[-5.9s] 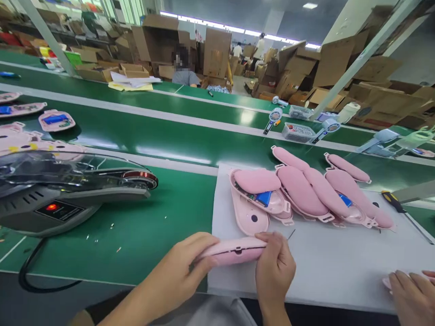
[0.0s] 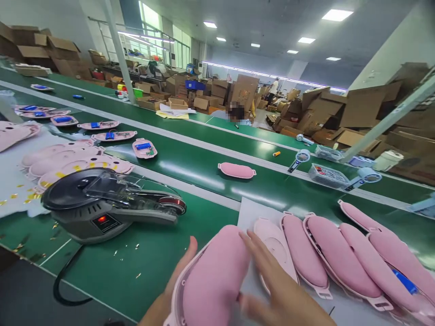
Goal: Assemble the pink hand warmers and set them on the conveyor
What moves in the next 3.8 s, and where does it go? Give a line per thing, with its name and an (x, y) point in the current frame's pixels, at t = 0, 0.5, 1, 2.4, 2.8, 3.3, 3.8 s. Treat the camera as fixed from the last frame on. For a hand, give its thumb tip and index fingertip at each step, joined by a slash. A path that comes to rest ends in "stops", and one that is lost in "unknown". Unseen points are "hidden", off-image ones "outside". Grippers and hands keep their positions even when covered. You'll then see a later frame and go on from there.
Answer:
pink hand warmer: (212, 281) (219, 272) (228, 293) (230, 304) (231, 300) (231, 303) (226, 307)
left hand: (196, 234)/(233, 274) (218, 282)/(223, 231) (215, 272)/(222, 249) (218, 272)/(228, 287) (217, 273)/(227, 289) (220, 277)/(231, 276) (221, 277)/(227, 283)
right hand: (239, 280)/(239, 235) (248, 270)/(246, 239) (259, 274)/(257, 255) (241, 273)/(232, 276) (244, 275)/(237, 282) (256, 272)/(249, 272) (233, 285)/(232, 298)

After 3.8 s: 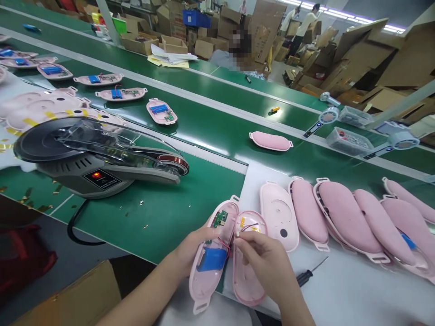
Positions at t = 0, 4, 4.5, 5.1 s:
pink hand warmer: (228, 255) (236, 265) (239, 264) (241, 268)
left hand: (224, 232)/(230, 237) (227, 245)/(232, 211) (228, 247)/(230, 212) (237, 253)/(236, 214)
right hand: (236, 238)/(234, 248) (234, 242)/(240, 258) (238, 237)/(247, 244) (246, 243)/(245, 250)

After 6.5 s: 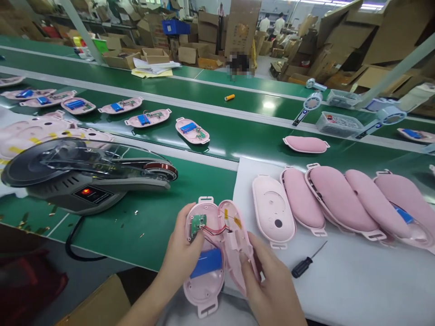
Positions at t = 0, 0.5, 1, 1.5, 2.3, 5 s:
pink hand warmer: (219, 254) (212, 257) (208, 272) (218, 272) (217, 279) (213, 278)
left hand: (202, 226)/(194, 205) (201, 236)/(209, 239) (200, 239)/(215, 227) (207, 242)/(204, 202) (184, 240)/(217, 217) (225, 284)/(212, 219)
right hand: (245, 257)/(240, 233) (234, 263)/(234, 243) (219, 296)/(227, 253) (230, 280)/(233, 238) (235, 311)/(235, 247) unknown

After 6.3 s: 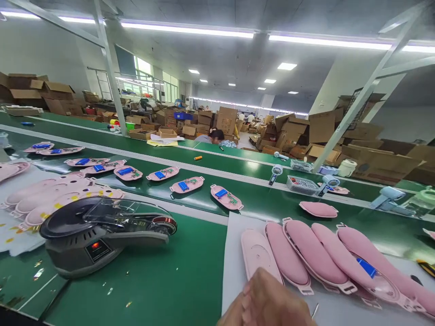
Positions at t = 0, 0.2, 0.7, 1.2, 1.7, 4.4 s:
pink hand warmer: (230, 314) (231, 311) outside outside (227, 317) (289, 199)
pink half shell with blue battery: (226, 197) (226, 197) (226, 197) (226, 197) (226, 197) (252, 203)
left hand: (251, 325)/(260, 281) (238, 285)/(263, 279) (252, 322)/(254, 290) outside/(214, 309) (195, 306)/(207, 295) unknown
right hand: (262, 264)/(244, 294) (264, 244)/(245, 264) (275, 255)/(258, 286) (223, 323)/(217, 302) (229, 316)/(229, 293) (249, 199)/(250, 195)

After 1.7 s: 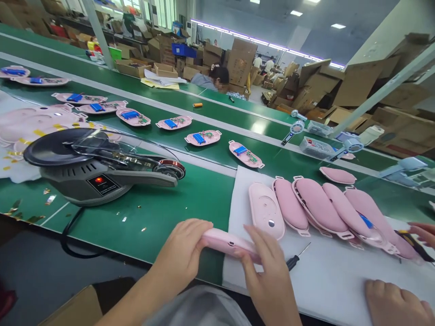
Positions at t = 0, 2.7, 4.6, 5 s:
pink hand warmer: (230, 244) (300, 159) stops
pink half shell with blue battery: (245, 155) (260, 159) hidden (214, 126)
pink half shell with blue battery: (203, 138) (203, 138) hidden (198, 121)
pink half shell with blue battery: (174, 122) (174, 122) hidden (192, 111)
right hand: (238, 248)/(239, 231) (258, 156)/(259, 152) unknown

